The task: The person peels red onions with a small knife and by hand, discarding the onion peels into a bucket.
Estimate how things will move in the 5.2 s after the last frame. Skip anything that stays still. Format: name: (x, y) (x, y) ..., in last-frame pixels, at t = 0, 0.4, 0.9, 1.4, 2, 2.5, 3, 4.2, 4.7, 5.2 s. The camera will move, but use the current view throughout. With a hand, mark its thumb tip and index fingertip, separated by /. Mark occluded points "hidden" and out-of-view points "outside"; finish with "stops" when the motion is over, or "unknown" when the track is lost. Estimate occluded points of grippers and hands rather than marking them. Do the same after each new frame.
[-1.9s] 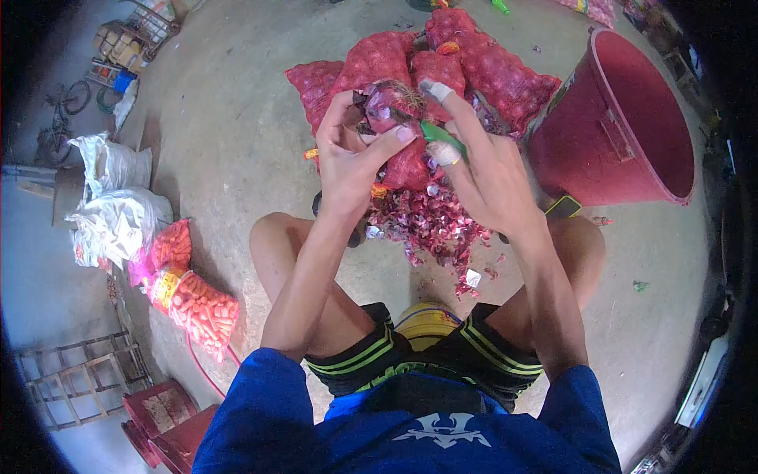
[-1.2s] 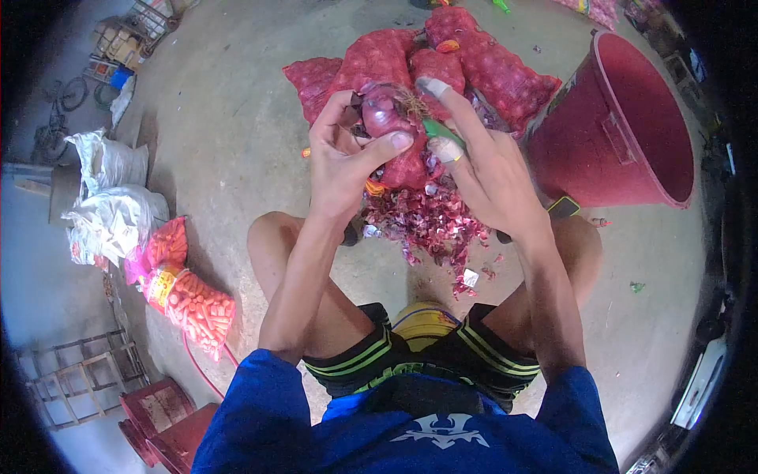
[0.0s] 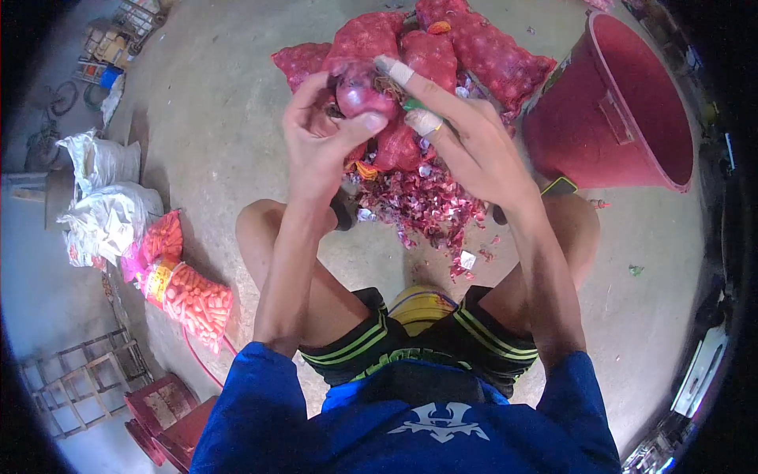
red onion: (365, 95) (374, 103) (374, 91) (381, 91) (382, 93) (403, 124) (385, 93) (361, 66) (368, 72) (369, 77)
small green-handled knife: (411, 104) (423, 104) (437, 104) (426, 108) (421, 100) (437, 85) (428, 87) (471, 88) (427, 103) (434, 100)
left hand: (377, 117)/(350, 72) (366, 129)/(361, 74) (385, 113)/(362, 59) (394, 115)/(370, 61) (392, 114)/(369, 67) (390, 154)/(389, 85) (384, 111)/(373, 62) (371, 86)/(345, 38) (390, 98)/(359, 47) (378, 93)/(370, 54)
right hand: (430, 124)/(394, 65) (490, 70)/(476, 29) (453, 117)/(435, 56) (434, 123)/(419, 60) (442, 124)/(408, 65) (444, 102)/(430, 44) (439, 106)/(415, 61) (478, 102)/(479, 60) (430, 126)/(429, 53) (446, 125)/(430, 76)

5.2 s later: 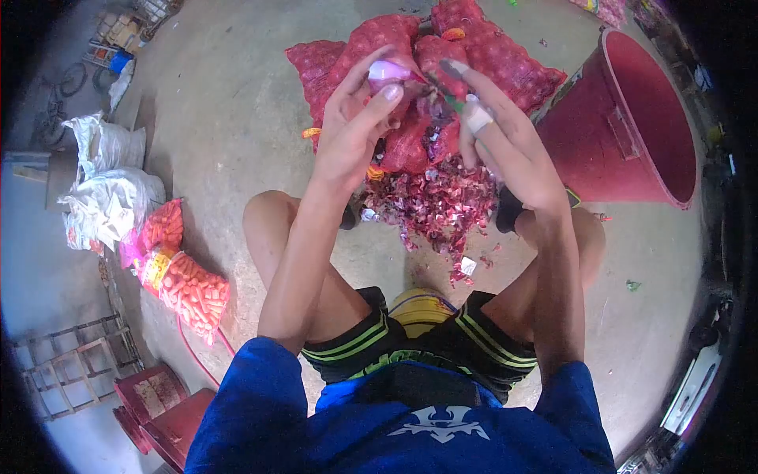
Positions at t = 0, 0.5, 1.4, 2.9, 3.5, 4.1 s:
red onion: (392, 76) (402, 76) (404, 86) (404, 94) (406, 85) (407, 84)
left hand: (401, 92)/(393, 53) (412, 92)/(406, 54) (419, 119)/(396, 52) (429, 124)/(399, 65) (403, 104)/(395, 57) (409, 97)/(400, 53)
right hand: (464, 129)/(450, 80) (457, 129)/(440, 66) (457, 126)/(444, 66) (473, 118)/(456, 61) (471, 88)/(459, 55) (486, 82)/(478, 56)

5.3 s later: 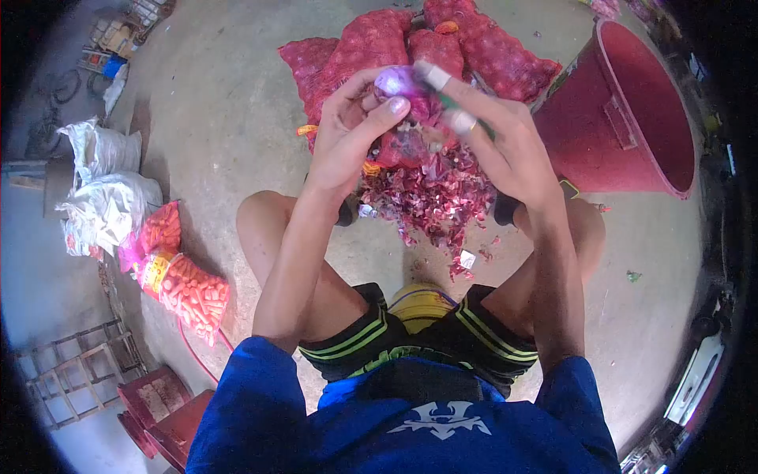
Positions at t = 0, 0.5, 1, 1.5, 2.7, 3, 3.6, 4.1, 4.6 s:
red onion: (402, 88) (395, 84) (407, 94) (404, 90) (385, 69) (388, 71) (381, 74) (377, 74) (390, 69)
small green-handled knife: (448, 102) (448, 108) (458, 80) (465, 82) (453, 91) (450, 93) (447, 94) (434, 101) (431, 77)
left hand: (403, 106)/(401, 73) (399, 103)/(395, 72) (411, 121)/(407, 63) (421, 124)/(393, 56) (374, 90)/(372, 45) (373, 84)/(375, 51) (390, 90)/(363, 59) (375, 85)/(365, 63) (385, 82)/(373, 51)
right hand: (457, 118)/(433, 68) (456, 126)/(432, 69) (466, 91)/(448, 49) (477, 99)/(468, 53) (483, 81)/(476, 44) (463, 113)/(451, 52) (452, 112)/(455, 44) (446, 122)/(445, 58) (441, 97)/(426, 56)

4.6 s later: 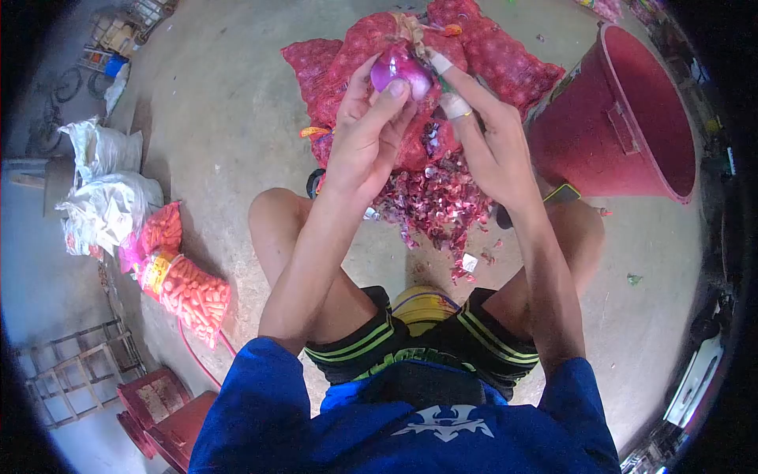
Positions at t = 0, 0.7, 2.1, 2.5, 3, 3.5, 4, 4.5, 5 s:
red onion: (400, 73) (404, 82) (390, 74) (391, 79) (407, 84) (396, 82) (404, 92) (394, 84) (391, 84)
small green-handled knife: (442, 83) (444, 95) hidden (440, 94) (453, 65) (437, 86) (500, 91) (450, 109) (446, 91)
left hand: (396, 87)/(382, 55) (411, 97)/(384, 51) (349, 75)/(398, 56) (349, 79)/(392, 71) (374, 85)/(404, 65) (369, 85)/(393, 73) (385, 103)/(403, 59) (399, 105)/(375, 60) (413, 101)/(363, 61)
right hand: (451, 103)/(437, 62) (454, 122)/(440, 63) (521, 61)/(524, 32) (449, 110)/(440, 52) (460, 85)/(450, 36) (453, 111)/(428, 60) (496, 74)/(479, 33) (455, 124)/(436, 67) (450, 117)/(441, 64)

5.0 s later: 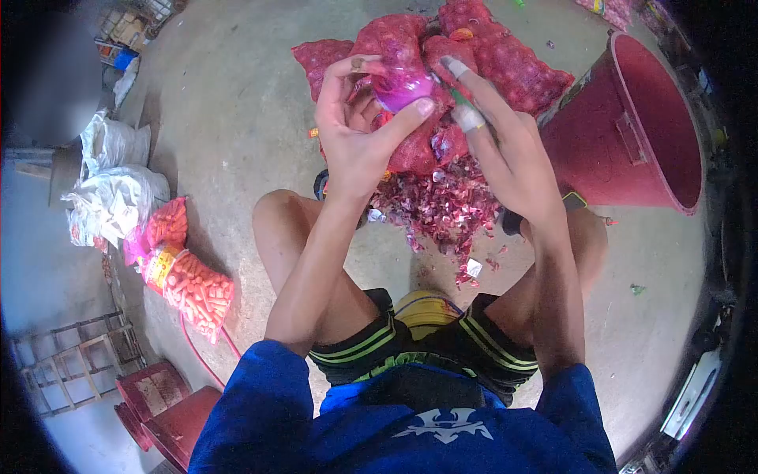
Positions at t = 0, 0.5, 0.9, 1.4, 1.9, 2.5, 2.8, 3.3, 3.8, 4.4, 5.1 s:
red onion: (403, 88) (394, 84) (403, 82) (389, 76) (420, 84) (420, 82) (430, 90) (401, 76) (446, 134) (405, 93) (406, 83)
small green-handled knife: (457, 97) (452, 105) (459, 98) (486, 86) (513, 74) (529, 83) (540, 79) (503, 103) (490, 99) (503, 99) (455, 113)
left hand: (424, 105)/(376, 64) (418, 104)/(367, 64) (416, 109)/(380, 62) (338, 91)/(389, 57) (372, 80)/(426, 75) (397, 82)/(397, 58) (423, 96)/(419, 57) (392, 89)/(382, 55) (451, 157)/(475, 87) (413, 104)/(374, 52) (428, 113)/(392, 60)
right hand: (460, 123)/(453, 70) (458, 125)/(452, 68) (470, 117)/(452, 63) (486, 90)/(476, 51) (466, 91)/(470, 66) (482, 104)/(494, 57) (479, 99)/(496, 57) (496, 120)/(496, 91) (490, 114)/(486, 74) (499, 117)/(500, 84) (462, 130)/(454, 100)

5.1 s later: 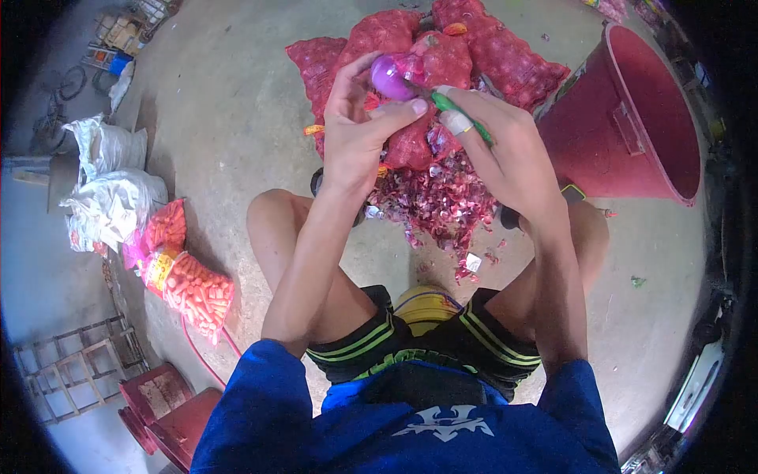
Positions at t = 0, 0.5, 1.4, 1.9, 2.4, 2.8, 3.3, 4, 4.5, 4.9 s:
red onion: (397, 77) (396, 78) (414, 82) (411, 80) (410, 78) (411, 77) (411, 87) (366, 76) (399, 86) (409, 88)
small green-handled knife: (447, 105) (451, 101) (460, 105) (457, 102) (463, 105) (460, 105) (460, 107) (471, 113) (449, 103) (457, 108)
left hand: (420, 106)/(382, 55) (406, 96)/(384, 61) (378, 70)/(418, 75) (418, 98)/(405, 60) (375, 76)/(411, 69) (425, 102)/(394, 52) (372, 70)/(424, 80) (318, 61)/(394, 76) (356, 63)/(411, 93) (370, 68)/(419, 81)
right hand: (454, 123)/(446, 92) (461, 119)/(450, 91) (471, 123)/(462, 92) (472, 122)/(459, 88) (474, 125)/(464, 92) (470, 125)/(459, 94) (477, 129)/(464, 95) (475, 126)/(460, 68) (460, 116)/(458, 47) (466, 121)/(465, 48)

